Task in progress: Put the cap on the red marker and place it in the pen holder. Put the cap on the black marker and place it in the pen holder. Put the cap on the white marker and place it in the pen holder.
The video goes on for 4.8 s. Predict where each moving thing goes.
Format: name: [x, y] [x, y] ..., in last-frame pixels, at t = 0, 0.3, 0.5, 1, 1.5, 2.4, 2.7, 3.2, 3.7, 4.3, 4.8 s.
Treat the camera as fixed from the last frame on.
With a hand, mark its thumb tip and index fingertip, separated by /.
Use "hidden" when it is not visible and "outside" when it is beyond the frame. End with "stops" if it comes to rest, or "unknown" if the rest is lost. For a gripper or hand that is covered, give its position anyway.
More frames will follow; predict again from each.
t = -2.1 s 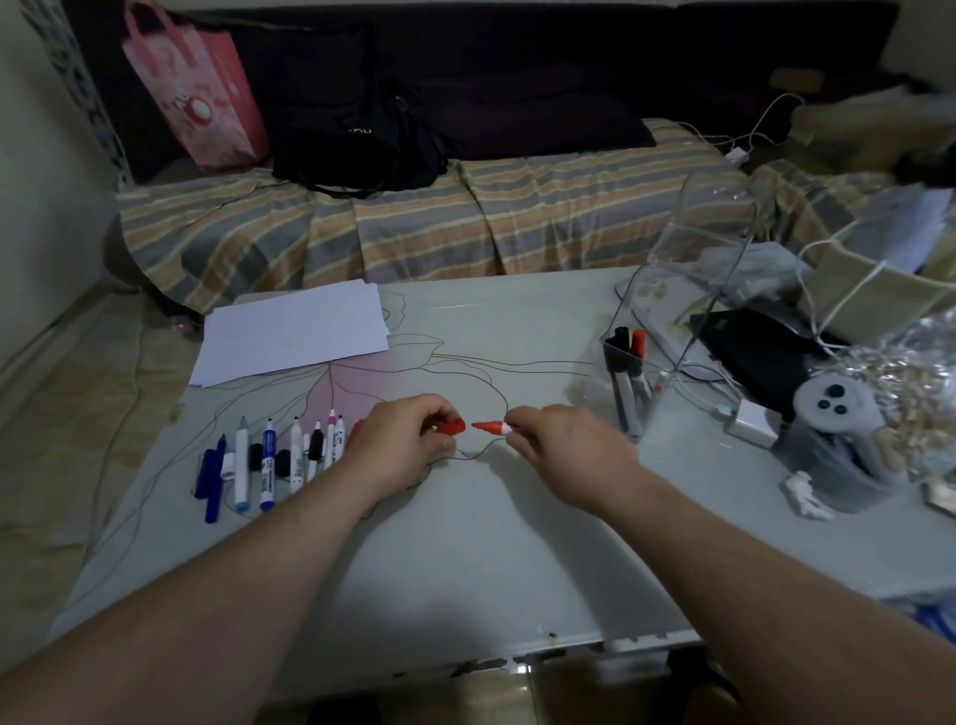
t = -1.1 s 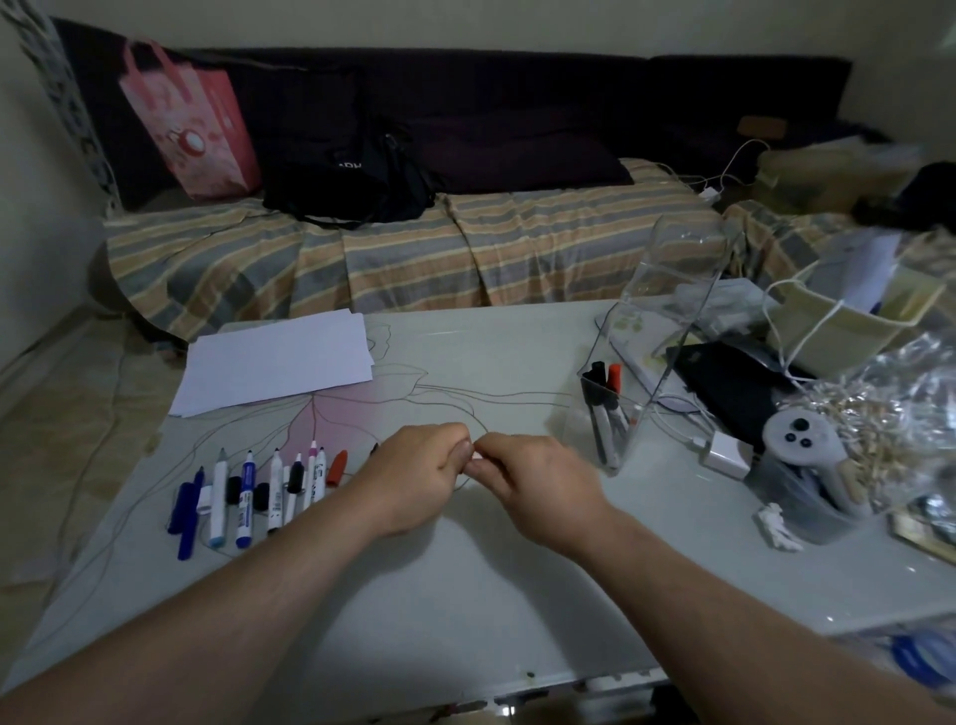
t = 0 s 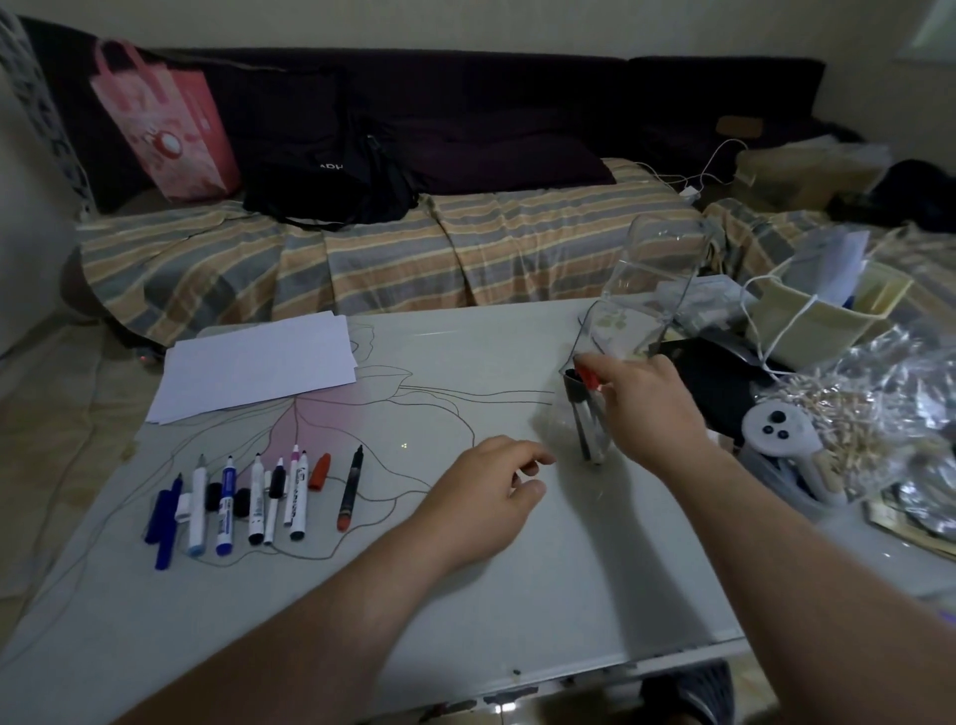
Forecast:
black marker with red end: [350, 487] [350, 487] [350, 487] [350, 487] [427, 471] [457, 467] [455, 447] [468, 431] [589, 359] [603, 412] [601, 408]
dark red marker cap: [320, 471] [320, 471] [320, 471] [314, 475] [362, 482] [425, 467] [445, 443] [518, 379] [593, 312] [600, 373] [602, 379]
left hand: [538, 478]/[555, 456] [536, 477]/[555, 456] [471, 467]/[492, 463] [301, 470]/[338, 451] [367, 482]/[366, 470] [427, 473]/[429, 461] [435, 434]/[444, 444] [458, 426]/[458, 437] [519, 422]/[531, 383] [540, 465]/[560, 445] [398, 452]/[424, 446]
right hand: [605, 383]/[582, 370] [604, 385]/[595, 371] [560, 387]/[542, 355] [336, 538]/[343, 512] [455, 493]/[456, 480] [461, 463]/[470, 464] [448, 454]/[462, 449] [458, 436]/[473, 432] [587, 337]/[592, 327] [611, 390]/[598, 349] [465, 446]/[446, 433]

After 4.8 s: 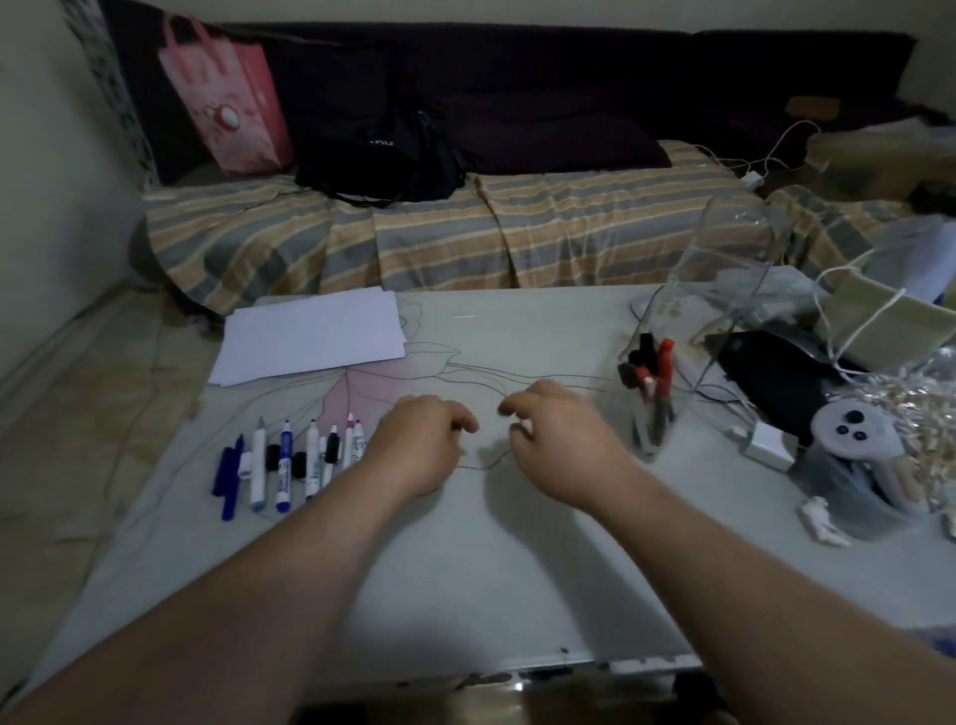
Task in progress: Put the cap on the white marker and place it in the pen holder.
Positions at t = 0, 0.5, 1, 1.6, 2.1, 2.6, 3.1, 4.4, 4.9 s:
white marker with black tip: [358, 442] [358, 442] [393, 461] [472, 444] [504, 445] [515, 442] [514, 436] [687, 363] hidden
black marker cap: [332, 448] [329, 447] [351, 440] [378, 431] [426, 439] [459, 441] [480, 433] [686, 334] hidden
left hand: [450, 427]/[475, 423] [305, 433]/[332, 425] [329, 448]/[350, 435] [386, 443]/[395, 425] [443, 452]/[428, 441] [456, 458]/[473, 440] [480, 435]/[498, 423] [635, 459]/[635, 441] [545, 457]/[554, 459]
right hand: [520, 425]/[500, 411] [355, 524]/[348, 488] [419, 490]/[418, 478] [475, 451]/[487, 464] [510, 443]/[528, 456] [520, 440]/[535, 451] [514, 441]/[525, 438] [680, 353]/[681, 328] [628, 373]/[611, 357]

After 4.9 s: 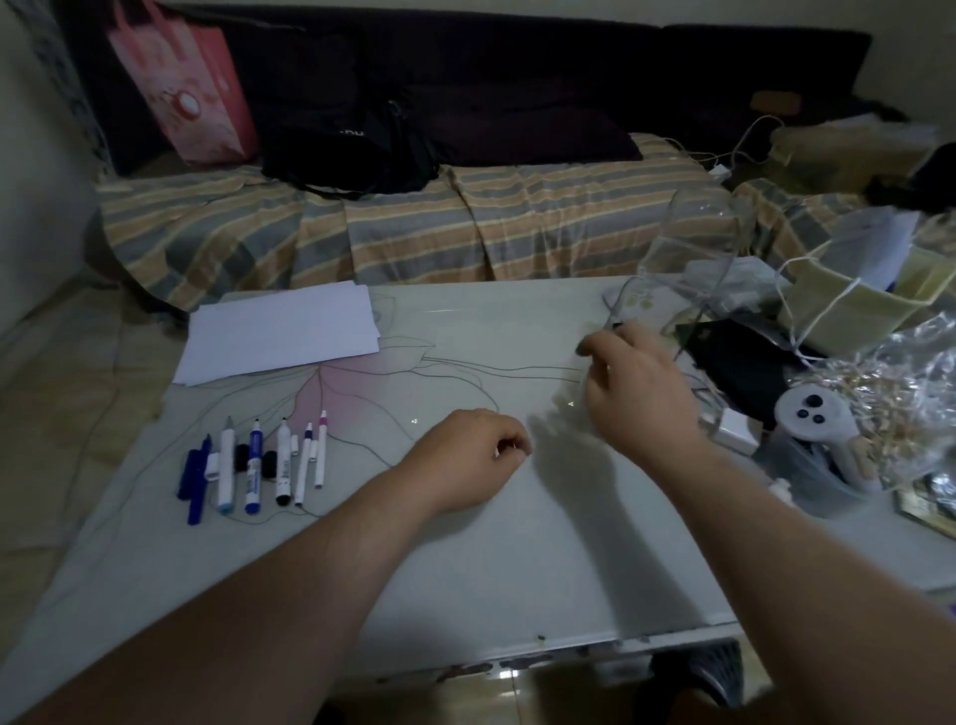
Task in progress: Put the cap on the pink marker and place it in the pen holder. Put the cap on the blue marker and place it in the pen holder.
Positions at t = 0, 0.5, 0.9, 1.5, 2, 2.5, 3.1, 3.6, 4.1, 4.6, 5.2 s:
thin white marker with pink band: [321, 448] [321, 448] [324, 442] [471, 441] [468, 430] [465, 426] [518, 415] [674, 340] hidden hidden hidden
small white pen cap: [314, 448] [335, 441] [352, 436] [376, 428] [430, 429] [448, 425] [514, 371] [687, 301] hidden hidden hidden
small white pen cap: [294, 444] [294, 444] [294, 444] [294, 444] [294, 444] [294, 444] [294, 444] [294, 444] [294, 444] [294, 444] [334, 440]
left hand: [518, 448]/[528, 450] [292, 430]/[315, 426] [317, 445]/[318, 433] [378, 429]/[380, 427] [433, 430]/[442, 429] [449, 423]/[457, 424] [515, 381]/[509, 393] [592, 448]/[592, 454] [547, 427]/[562, 433] [416, 444]/[446, 452] [291, 456]/[291, 438]
right hand: [599, 364]/[582, 347] [325, 505]/[325, 468] [337, 494]/[343, 476] [484, 451]/[489, 457] [482, 431]/[487, 434] [471, 431]/[481, 430] [511, 400]/[519, 407] [671, 328]/[683, 288] [650, 368]/[638, 382] [460, 447]/[437, 432] [308, 523]/[297, 475]

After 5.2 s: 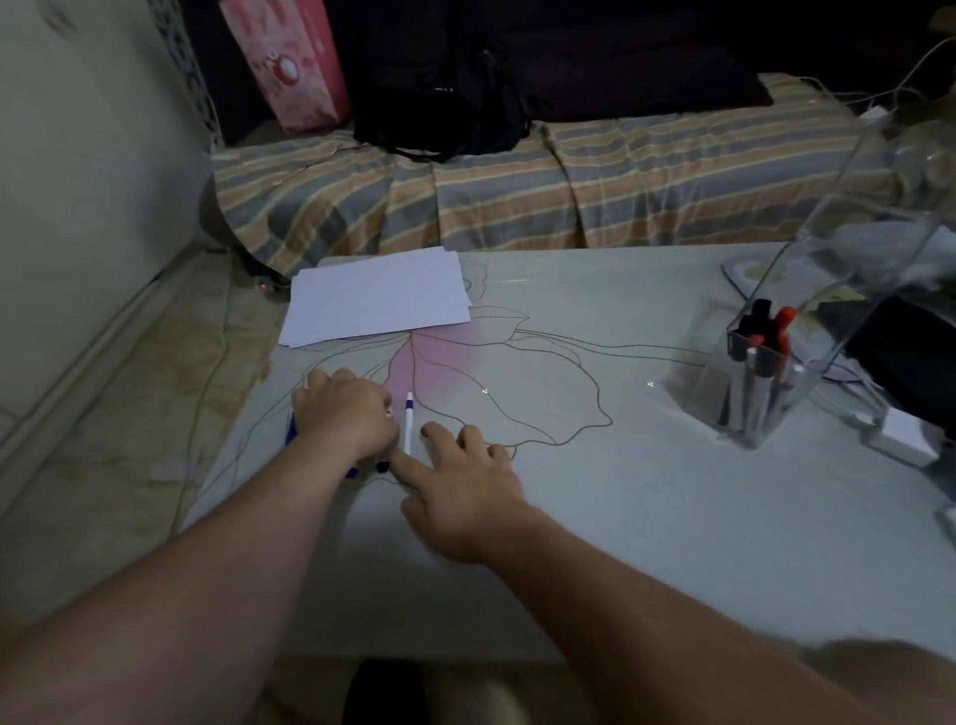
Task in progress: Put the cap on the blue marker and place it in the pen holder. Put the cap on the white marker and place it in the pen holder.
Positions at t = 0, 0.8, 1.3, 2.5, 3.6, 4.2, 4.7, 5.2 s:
thin white marker with blue band: [408, 426] [571, 426] [602, 426] [609, 412] [802, 376] hidden hidden hidden
small white pen cap: [434, 413] [494, 412] [531, 414] [585, 410] hidden hidden hidden hidden
white marker with black end: [383, 426] [383, 426] [383, 426] [383, 426] [383, 426] [383, 426] [383, 426] [480, 412]
black marker cap: [367, 432] [367, 432] [367, 432] [367, 432] [367, 432] [367, 432] [361, 431] [413, 439]
left hand: [389, 424]/[388, 405] [492, 414]/[505, 412] [526, 425]/[536, 418] [579, 401]/[581, 412] [727, 441]/[747, 428] [542, 391]/[560, 388] [360, 427]/[364, 418] [415, 451]/[423, 432]
right hand: [408, 494]/[397, 444] [594, 446]/[587, 437] [606, 421]/[613, 436] [602, 411]/[605, 416] [817, 352]/[798, 332] [619, 403]/[592, 384] [382, 501]/[370, 445] [493, 444]/[481, 418]

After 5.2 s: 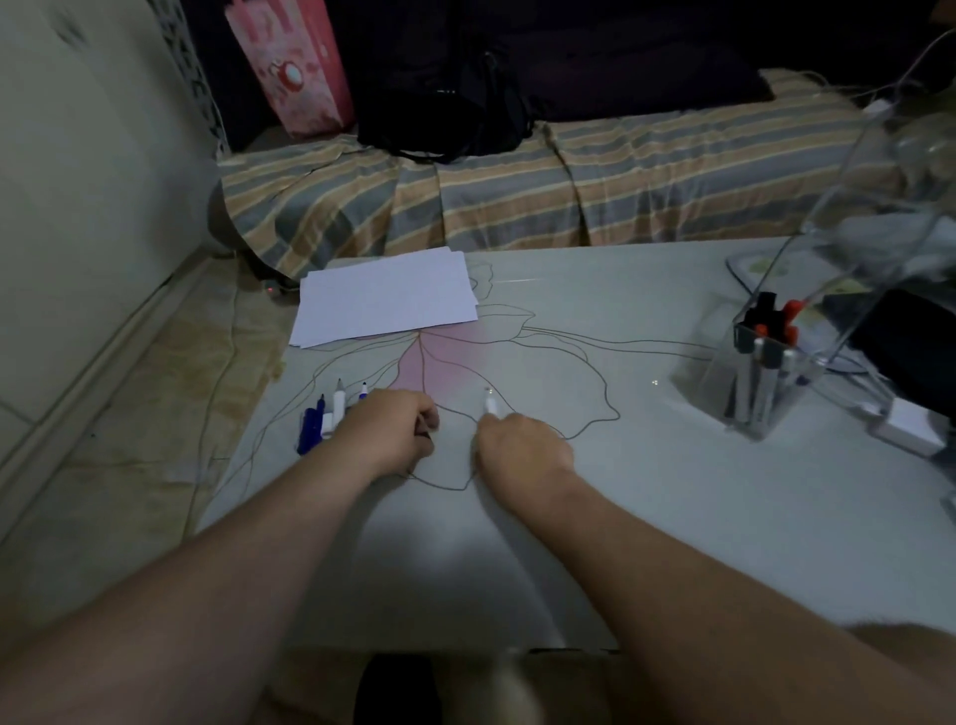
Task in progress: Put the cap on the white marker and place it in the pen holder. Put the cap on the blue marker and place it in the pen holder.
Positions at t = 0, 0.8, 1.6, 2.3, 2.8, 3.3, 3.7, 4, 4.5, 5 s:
white marker with black end: [491, 407] [605, 449] [613, 436] [597, 420] [719, 364] [856, 301] hidden hidden hidden hidden
black marker cap: [426, 435] [525, 448] [540, 431] [578, 420] [717, 344] [882, 254] hidden hidden hidden hidden
blue and white marker: [363, 395] [363, 395] [363, 395] [363, 395] [363, 395] [363, 395] [363, 395] [363, 395] [363, 395] [463, 412]
dark marker cap: [356, 420] [356, 420] [356, 420] [356, 420] [356, 420] [356, 420] [356, 420] [356, 420] [352, 415] [392, 424]
left hand: [427, 446]/[435, 428] [516, 467]/[530, 445] [530, 434]/[545, 437] [581, 415]/[577, 424] [637, 403]/[617, 417] [737, 416]/[750, 376] [716, 419]/[738, 400] [566, 397]/[585, 391] [363, 426]/[351, 417] [384, 438]/[402, 418]
right hand: [504, 438]/[491, 413] [605, 447]/[623, 456] [617, 433]/[633, 438] [605, 428]/[615, 429] [642, 412]/[643, 411] [849, 300]/[884, 227] [826, 347]/[798, 333] [664, 350]/[638, 328] [381, 488]/[370, 435] [483, 452]/[464, 431]

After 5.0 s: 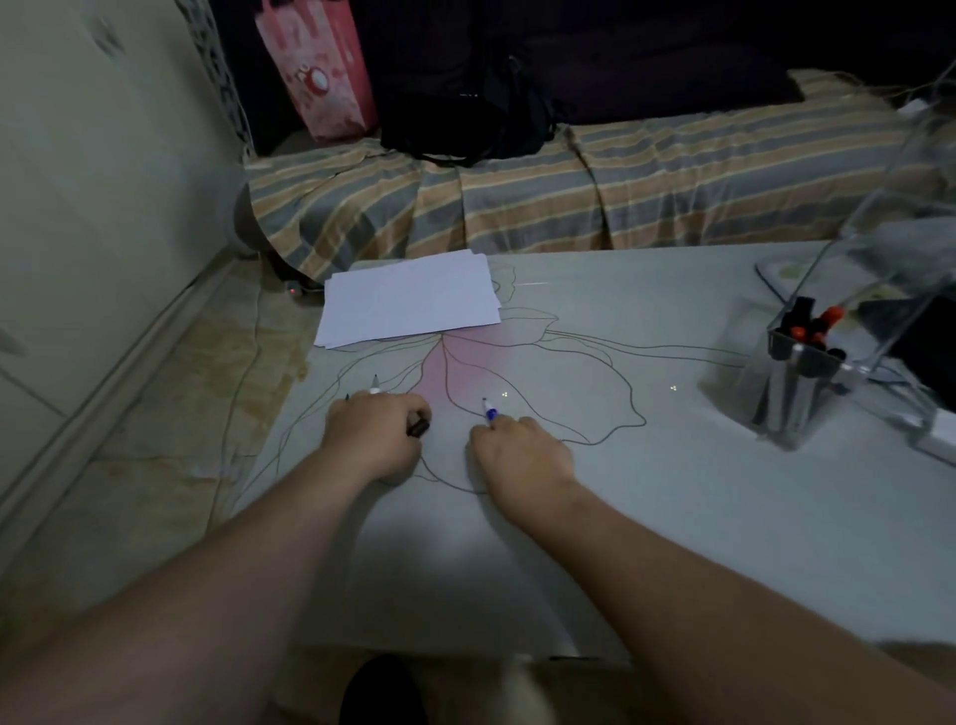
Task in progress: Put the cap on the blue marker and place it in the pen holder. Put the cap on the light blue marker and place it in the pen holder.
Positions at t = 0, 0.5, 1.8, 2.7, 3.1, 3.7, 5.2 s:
blue and white marker: [491, 416] [614, 443] [622, 428] [888, 271] [843, 378] [842, 391] [842, 391]
dark marker cap: [417, 426] [486, 433] [603, 426] [939, 222] [852, 332] [853, 355] [853, 355]
white marker with light blue end: [375, 387] [375, 387] [375, 387] [375, 387] [375, 387] [375, 387] [559, 438]
wide white marker cap: [356, 426] [356, 426] [356, 426] [356, 426] [356, 426] [356, 426] [501, 466]
left hand: [409, 440]/[427, 419] [490, 445]/[496, 434] [603, 427]/[596, 434] [813, 362]/[815, 336] [789, 444]/[803, 415] [561, 399]/[572, 387] [505, 479]/[510, 464]
right hand: [508, 456]/[489, 434] [621, 455]/[619, 452] [627, 434]/[639, 428] [882, 274]/[913, 217] [866, 345]/[860, 327] [655, 389]/[630, 366] [575, 448]/[581, 435]

